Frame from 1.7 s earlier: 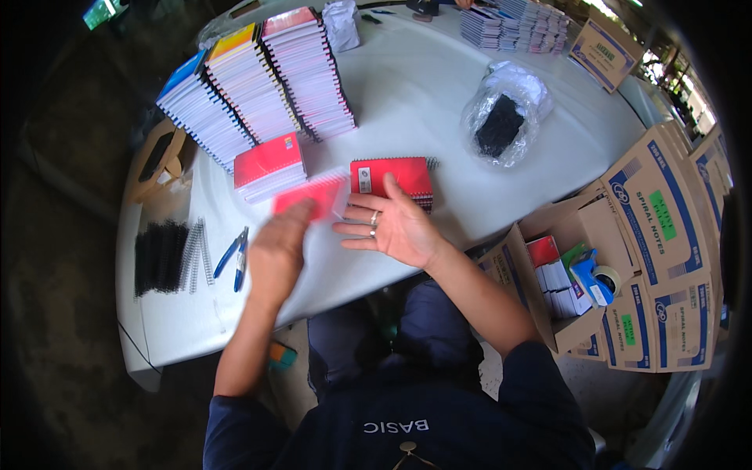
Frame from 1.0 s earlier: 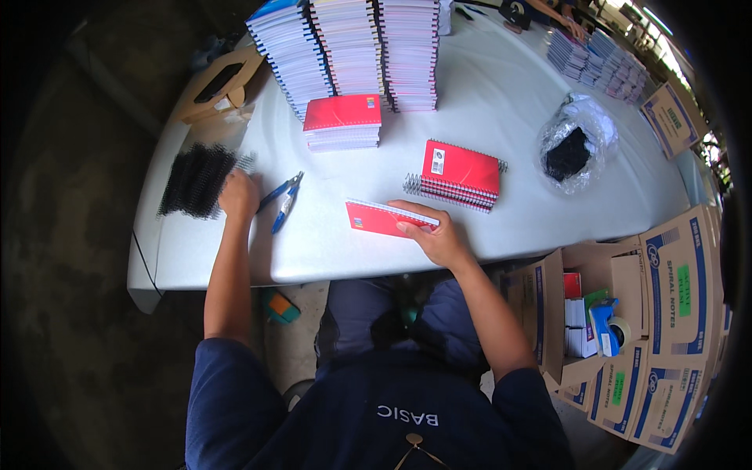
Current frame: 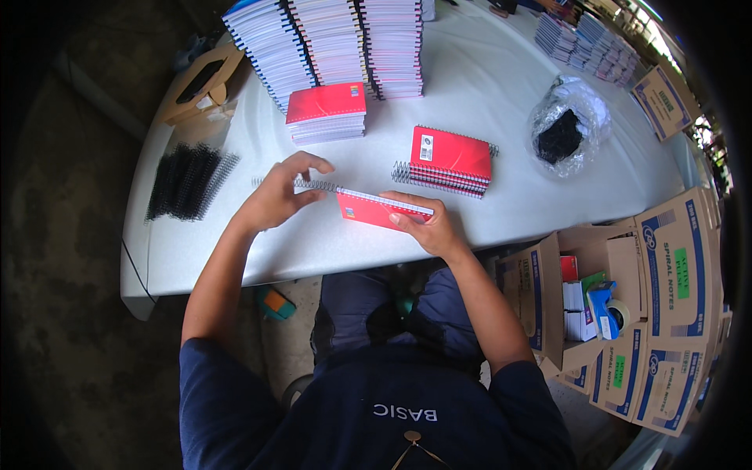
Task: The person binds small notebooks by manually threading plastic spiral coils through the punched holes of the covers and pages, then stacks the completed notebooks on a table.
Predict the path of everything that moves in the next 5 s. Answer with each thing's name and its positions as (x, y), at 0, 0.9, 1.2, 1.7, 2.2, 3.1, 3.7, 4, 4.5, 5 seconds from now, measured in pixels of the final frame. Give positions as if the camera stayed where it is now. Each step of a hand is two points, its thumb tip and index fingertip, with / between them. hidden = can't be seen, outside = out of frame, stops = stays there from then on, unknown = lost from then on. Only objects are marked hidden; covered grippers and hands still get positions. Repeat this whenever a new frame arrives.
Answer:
small red notebook: (383, 210) (366, 246) (374, 250) (367, 253) (365, 237) (357, 227) (369, 221) (371, 221) (438, 99) (458, 148)
black spiral coil: (298, 183) (297, 222) (331, 220) (321, 231) (330, 215) (345, 217) (355, 213) (354, 215) (451, 100) (463, 131)
left hand: (326, 188)/(327, 178) (365, 292)/(338, 229) (359, 265)/(312, 209) (378, 275)/(326, 203) (381, 290)/(348, 225) (387, 308)/(382, 250) (389, 226)/(395, 217) (389, 235)/(393, 218) (435, 141)/(432, 121) (425, 138)/(412, 144)
right hand: (392, 216)/(381, 198) (375, 249)/(360, 230) (374, 253)/(359, 235) (370, 254)/(358, 233) (365, 247)/(361, 223) (367, 240)/(358, 218) (361, 230)/(362, 224) (363, 231)/(362, 227) (506, 160)/(510, 141) (489, 148)/(486, 153)

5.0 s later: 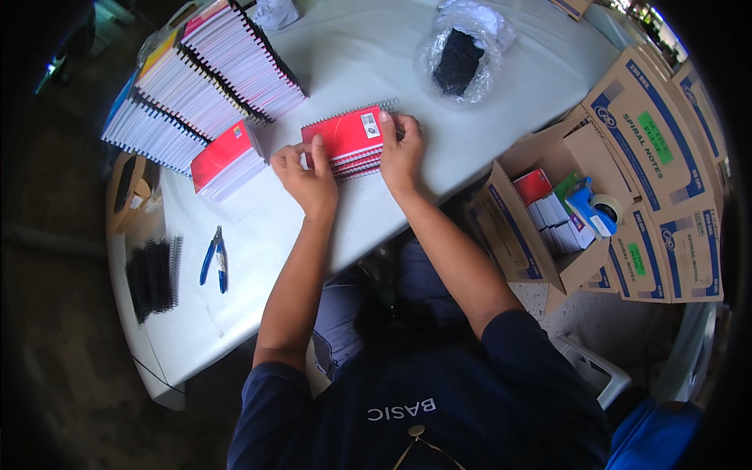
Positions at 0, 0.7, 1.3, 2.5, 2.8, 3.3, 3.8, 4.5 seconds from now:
small red notebook: (223, 154) (215, 151) (295, 221) (309, 220) (312, 220) (309, 217) (310, 222) (311, 224)
black spiral coil: hidden hidden hidden hidden (212, 246) (245, 246) (234, 235) (225, 238)
pile of black spiral coils: (153, 277) (153, 277) (153, 277) (172, 276) (171, 273) (158, 278) stops
left hand: (316, 140)/(311, 151) (227, 166)/(216, 146) (274, 233)/(270, 214) (158, 258)/(156, 262) (212, 247)/(201, 245) (250, 236)/(258, 247) (250, 220)/(252, 227) (265, 236)/(261, 215)
right hand: (384, 114)/(386, 119) (385, 125)/(401, 109) (312, 219)/(310, 206) (320, 220)/(306, 206) (322, 221)/(308, 207) (323, 218)/(307, 202) (320, 222)/(305, 210) (324, 222)/(309, 211)

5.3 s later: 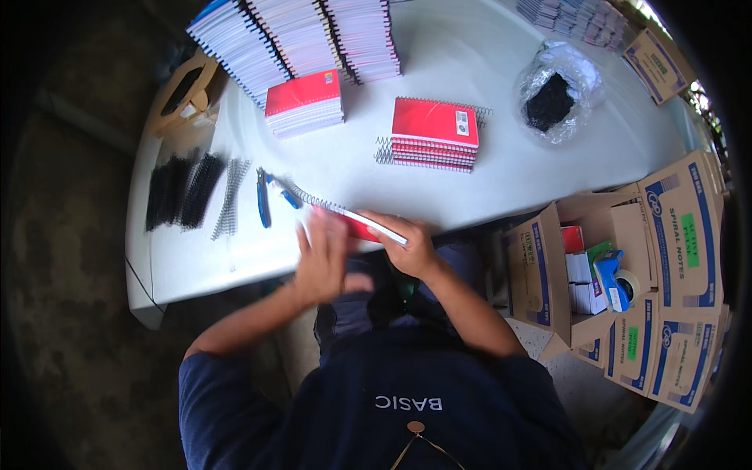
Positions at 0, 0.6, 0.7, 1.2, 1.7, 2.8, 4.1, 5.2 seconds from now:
small red notebook: (364, 228) (368, 233) (362, 238) (351, 214) (358, 209) (437, 122) stops
small red notebook: (303, 92) (303, 92) (303, 92) (303, 92) (303, 92) (303, 92) (300, 92) (381, 192)
black spiral coil: (311, 200) (323, 210) (319, 220) (347, 205) (352, 205) (432, 142) stops
left hand: (361, 267)/(320, 207) (382, 282)/(349, 215) (381, 293)/(358, 230) (400, 277)/(380, 207) (388, 212)/(387, 207) (413, 145)/(398, 127) (311, 117)/(302, 92) (225, 175)/(215, 180)
right hand: (374, 234)/(358, 216) (372, 239)/(357, 219) (370, 236)/(354, 217) (364, 232)/(355, 206) (362, 217)/(359, 206) (466, 152)/(470, 128) (416, 188)/(450, 110) (391, 195)/(380, 174)

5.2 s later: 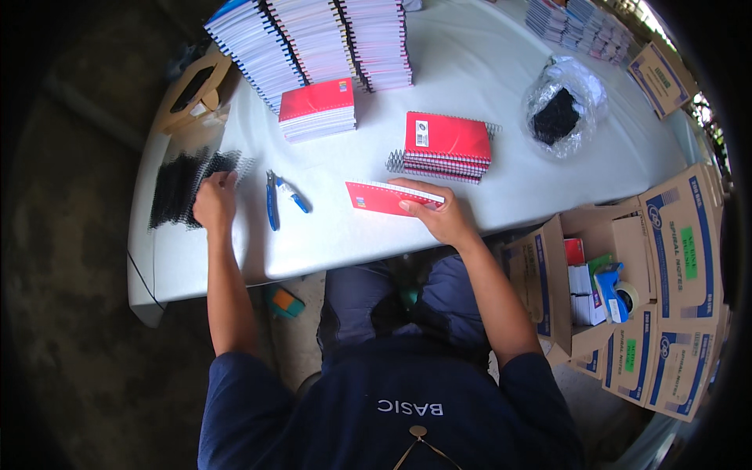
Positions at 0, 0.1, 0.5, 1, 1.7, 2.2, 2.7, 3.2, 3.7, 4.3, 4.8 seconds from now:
small red notebook: (392, 199) (394, 197) (395, 195) (396, 197) (396, 208) (386, 214) (382, 219) (374, 235) (378, 233) (370, 231) (380, 226)
black spiral coil: (230, 176) (236, 185) (312, 190) (308, 173) (309, 184) (300, 185) (314, 187) (301, 208) (308, 212) (311, 209) (323, 204)
left hand: (234, 175)/(223, 179) (229, 173)/(220, 177) (327, 177)/(327, 193) (343, 171)/(341, 175) (353, 192)/(350, 179) (337, 197)/(337, 180) (379, 293)/(364, 228) (373, 257)/(315, 193) (362, 194)/(325, 165) (375, 278)/(359, 230) (364, 221)/(362, 204)
right hand: (401, 202)/(391, 182) (402, 203)/(393, 182) (406, 201)/(395, 181) (404, 203)/(392, 185) (399, 212)/(389, 196) (396, 215)/(386, 200) (391, 227)/(383, 207) (375, 241)/(364, 226) (375, 239)/(364, 219) (374, 233)/(368, 209) (375, 233)/(373, 218)

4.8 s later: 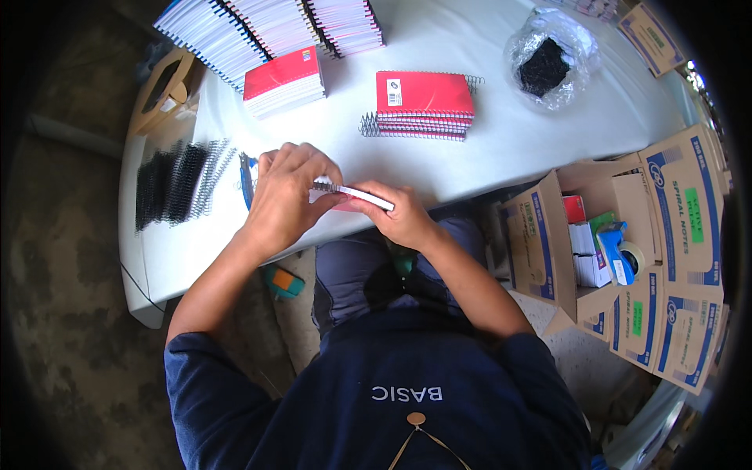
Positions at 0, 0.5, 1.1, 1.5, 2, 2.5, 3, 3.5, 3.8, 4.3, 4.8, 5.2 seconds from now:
small red notebook: (353, 199) (347, 203) (350, 194) (333, 217) (324, 188) (341, 184) (350, 182) (340, 188) (344, 193) (392, 107) (422, 86) (423, 82)
black spiral coil: (294, 182) (292, 188) (293, 175) (275, 201) (313, 178) (322, 174) (326, 173) (322, 168) (323, 176) (405, 73) (430, 66) (433, 64)
left hand: (338, 194)/(335, 177) (333, 205)/(327, 194) (334, 194)/(329, 149) (358, 233)/(301, 167) (368, 240)/(354, 192) (353, 203)/(356, 181) (369, 200)/(368, 186) (361, 175)/(365, 169) (361, 184)/(366, 176) (364, 131)/(316, 93) (409, 94)/(396, 79) (372, 79)/(371, 86)
right hand: (354, 205)/(350, 190) (348, 209)/(343, 193) (350, 199)/(338, 180) (341, 217)/(322, 193) (344, 198)/(331, 178) (339, 201)/(335, 192) (339, 206)/(342, 199) (337, 194)/(340, 182) (341, 198)/(340, 190) (445, 122)/(441, 98) (469, 95)/(472, 84) (466, 89)/(468, 82)

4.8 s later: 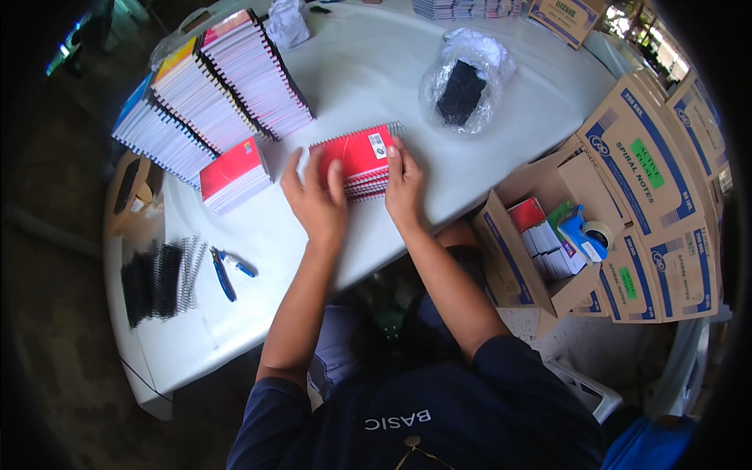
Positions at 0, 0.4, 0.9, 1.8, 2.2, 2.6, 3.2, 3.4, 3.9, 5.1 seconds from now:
small red notebook: (230, 168) (230, 168) (230, 168) (286, 231) (318, 238) (310, 244) (316, 235) (314, 236) (312, 243) (314, 297)
black spiral coil: hidden hidden hidden hidden hidden (190, 260) (206, 258) (243, 260) (226, 254) (257, 294)
left hand: (342, 165)/(328, 154) (309, 157)/(310, 162) (318, 161)/(325, 154) (248, 247)/(261, 231) (296, 254)/(289, 237) (196, 264)/(184, 262) (207, 255)/(208, 251) (251, 252)/(256, 265) (252, 243)/(250, 241) (311, 303)/(239, 260)
right hand: (395, 149)/(398, 136) (393, 143)/(395, 134) (407, 143)/(404, 131) (295, 268)/(270, 240) (326, 245)/(320, 228) (315, 247)/(303, 233) (322, 241)/(306, 225) (322, 240)/(306, 225) (321, 247)/(303, 233) (320, 297)/(295, 288)

